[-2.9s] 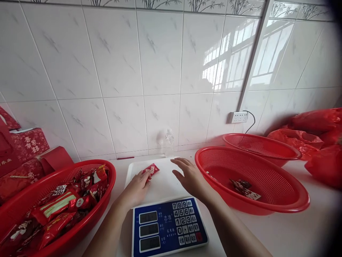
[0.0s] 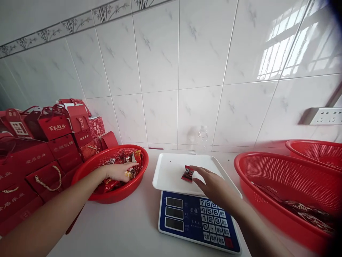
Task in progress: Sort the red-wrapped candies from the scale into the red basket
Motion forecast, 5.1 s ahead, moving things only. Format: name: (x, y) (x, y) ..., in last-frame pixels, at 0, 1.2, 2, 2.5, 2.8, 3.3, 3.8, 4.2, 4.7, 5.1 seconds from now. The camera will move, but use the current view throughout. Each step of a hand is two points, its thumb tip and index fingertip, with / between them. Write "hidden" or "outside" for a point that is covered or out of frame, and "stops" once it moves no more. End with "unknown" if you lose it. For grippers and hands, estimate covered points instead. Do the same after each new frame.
red and gold snack packet: hidden (127, 172) (160, 158) (169, 165) (164, 163) (188, 188) (168, 165) (180, 177) (175, 172) (165, 165)
small red candy with white lettered label: hidden hidden hidden (178, 157) (167, 147) (188, 166) (200, 168) (199, 166) (198, 164) (198, 164)
long dark red candy: hidden hidden hidden hidden hidden hidden hidden (189, 165) (199, 157) (203, 177)
dark red candy with black and white label: hidden hidden hidden (182, 169) (220, 154) (208, 165) (213, 168) (213, 168) (225, 163) (212, 177)
bright red candy with round white emblem: hidden hidden (156, 180) (171, 187) (162, 179) (163, 180) (164, 181) (165, 183) (167, 186) (162, 179)
left hand: (127, 181)/(138, 163) (134, 165)/(131, 164) (159, 152)/(160, 161) (174, 160)/(174, 167) (167, 152)/(169, 160) (191, 170)/(195, 166) (171, 154)/(173, 162) (181, 160)/(180, 163) (176, 156)/(177, 157) (167, 151)/(171, 155)
right hand: (196, 178)/(188, 168) (195, 179)/(188, 168) (189, 172)/(184, 166) (186, 172)/(181, 172) (226, 149)/(218, 153) (197, 165)/(198, 171) (206, 171)/(208, 172) (198, 168)/(197, 161) (208, 161)/(212, 164) (213, 180)/(211, 182)

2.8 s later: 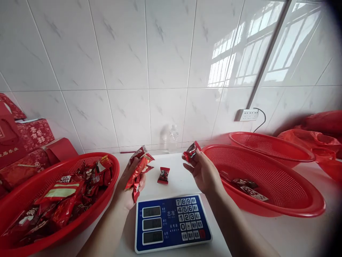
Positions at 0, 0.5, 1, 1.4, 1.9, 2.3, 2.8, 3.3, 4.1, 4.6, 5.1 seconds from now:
red and gold snack packet: (137, 173) (165, 196) (142, 175) (156, 185) (151, 180) (138, 175) (144, 176) (152, 176) (148, 187) (150, 185) (146, 177)
small red candy with white lettered label: (140, 153) (164, 172) (175, 168) stops
long dark red candy: hidden hidden hidden (164, 170) (173, 160) (179, 179) (179, 178) (180, 174) (164, 172) (168, 173) (164, 171)
dark red candy with black and white label: (191, 153) (182, 167) (185, 167) (186, 169) (195, 161) (185, 177) (184, 178) (191, 169) (172, 177) (180, 179) (176, 177)
bright red candy with round white emblem: (136, 193) (137, 194) (138, 195) (140, 197) (142, 200) (136, 193) (139, 196) hidden hidden hidden hidden
left hand: (140, 159)/(143, 168) (167, 175)/(170, 170) (144, 161)/(147, 169) (156, 166)/(156, 168) (151, 163)/(152, 162) (140, 158)/(144, 162) (145, 159)/(149, 164) (144, 166)/(144, 167) (137, 171)/(140, 169) (139, 170)/(143, 170) (137, 172)/(143, 173)
right hand: (195, 148)/(189, 152) (172, 169)/(173, 174) (179, 170)/(181, 171) (173, 171)/(171, 164) (182, 161)/(185, 164) (187, 179)/(185, 182) (187, 180)/(182, 183) (189, 172)/(190, 175) (175, 178)/(170, 178) (175, 182)/(171, 180) (178, 180)/(171, 177)

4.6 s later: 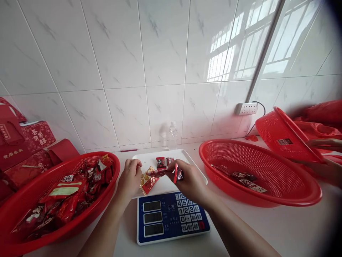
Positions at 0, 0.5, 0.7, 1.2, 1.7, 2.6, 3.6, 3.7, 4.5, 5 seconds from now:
red and gold snack packet: (149, 181) (146, 174) (146, 173) (160, 176) (176, 170) stops
long dark red candy: (165, 168) (162, 167) (160, 161) stops
red candy with white flower pattern: hidden hidden hidden hidden hidden (148, 170) (163, 160) (160, 163) (169, 171) (170, 172)
dark red candy with black and white label: (177, 173) (174, 172) (182, 166) (177, 169) (178, 168) (183, 165) (186, 158) (183, 160) (183, 162) (193, 177)
bright red candy with round white emblem: hidden hidden hidden hidden hidden (140, 182) (140, 185) (139, 186) (139, 186) (164, 190)
left hand: (138, 167)/(142, 167) (137, 169)/(142, 170) (137, 177)/(143, 180) (150, 183)/(164, 182) (139, 171)/(146, 171) (146, 160)/(147, 160) (143, 163)/(143, 162) (143, 162)/(144, 161) (142, 161)/(143, 160) (170, 203)/(186, 198)
right hand: (173, 177)/(169, 175) (176, 175)/(170, 173) (182, 169)/(179, 169) (178, 171)/(174, 171) (183, 171)/(177, 171) (181, 168)/(180, 168) (171, 164)/(176, 165) (170, 166)/(175, 167) (174, 166)/(172, 160) (153, 223)/(150, 217)

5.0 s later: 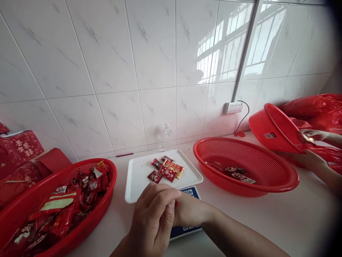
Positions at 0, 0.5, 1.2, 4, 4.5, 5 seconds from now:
red candy with white flower pattern: (167, 173) (167, 173) (166, 177) (157, 172) stops
dark red candy with black and white label: (190, 176) (204, 196) (199, 208) (171, 222) (172, 224) (173, 230)
bright red candy with round white emblem: (164, 191) (191, 191) (188, 202) hidden hidden (157, 221)
left hand: (170, 202)/(185, 195) (167, 177)/(162, 163) (177, 172)/(173, 161) unknown
right hand: (155, 224)/(151, 218) (184, 200)/(184, 203) (181, 219)/(183, 211) (176, 229)/(170, 237) (174, 234)/(182, 238) (173, 231)/(178, 244)

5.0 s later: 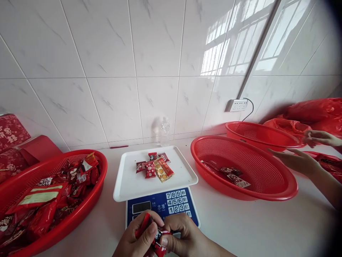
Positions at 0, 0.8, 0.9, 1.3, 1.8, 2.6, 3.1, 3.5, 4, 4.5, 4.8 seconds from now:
red and gold snack packet: (164, 169) (164, 169) (164, 169) (164, 169) (160, 171) (221, 151) (219, 161) (217, 172) stops
small red candy with white lettered label: (164, 158) (164, 158) (164, 158) (164, 158) (164, 158) (164, 158) (164, 158) (160, 158) (193, 148) hidden hidden
red candy with white flower pattern: (150, 169) (150, 169) (150, 169) (150, 169) (150, 169) (150, 169) (150, 169) (150, 169) (150, 169) (150, 173) (157, 167)
dark red candy with black and white label: (160, 238) (158, 229) (158, 228) (146, 223) (138, 215) (141, 214) (140, 216) (141, 217) (143, 218) stops
bright red candy with round white emblem: (144, 226) (143, 226) (142, 228) (135, 238) (131, 237) (133, 238) (133, 238) (132, 239) (133, 239) stops
left hand: (156, 218)/(161, 226) (156, 222)/(161, 212) (157, 222)/(163, 218) (140, 205)/(148, 210) (133, 200)/(144, 203) (135, 201)/(144, 203) (134, 201)/(143, 202) (136, 204)/(145, 204) (137, 204)/(146, 205) (138, 205)/(146, 206) (140, 205)/(148, 206)
right hand: (160, 242)/(164, 252) (158, 232)/(160, 249) (158, 231)/(158, 249) (162, 211)/(165, 222) (161, 167)/(163, 163) (226, 154)/(222, 150) (197, 162)/(196, 160) (161, 164)/(157, 161) (195, 149)/(189, 149) (159, 173)/(143, 170) (162, 169)/(157, 168)

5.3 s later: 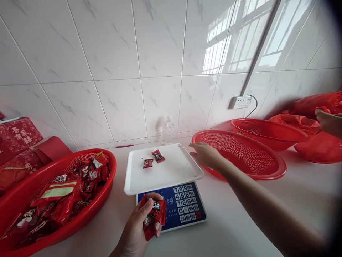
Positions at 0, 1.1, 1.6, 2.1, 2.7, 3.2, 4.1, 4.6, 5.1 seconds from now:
small dark red square candy: (148, 163) (148, 163) (148, 163) (148, 163) (174, 157) hidden hidden hidden hidden
long dark red candy: (158, 156) (159, 161) (192, 141) hidden hidden hidden hidden hidden hidden
dark red candy with black and white label: (157, 211) (161, 213) (162, 214) (162, 215) (163, 216) (165, 215) (168, 160) (167, 160) (167, 164)
bright red candy with round white emblem: (149, 229) (152, 232) (152, 233) (151, 234) (152, 235) (154, 234) (154, 163) (160, 163) (155, 161)
left hand: (152, 198)/(159, 199) (156, 201)/(163, 202) (157, 202)/(164, 203) (156, 202)/(164, 204) (157, 203)/(166, 205) (159, 204)/(167, 203) (161, 168)/(157, 155) (161, 168)/(163, 164) (150, 161)/(146, 158)
right hand: (190, 151)/(189, 147) (160, 167)/(155, 164) (197, 148)/(190, 148) (157, 166)/(154, 159) (178, 156)/(174, 157) (183, 170)/(175, 160) (175, 162)/(167, 160) (169, 169)/(161, 164) (168, 169)/(162, 160)

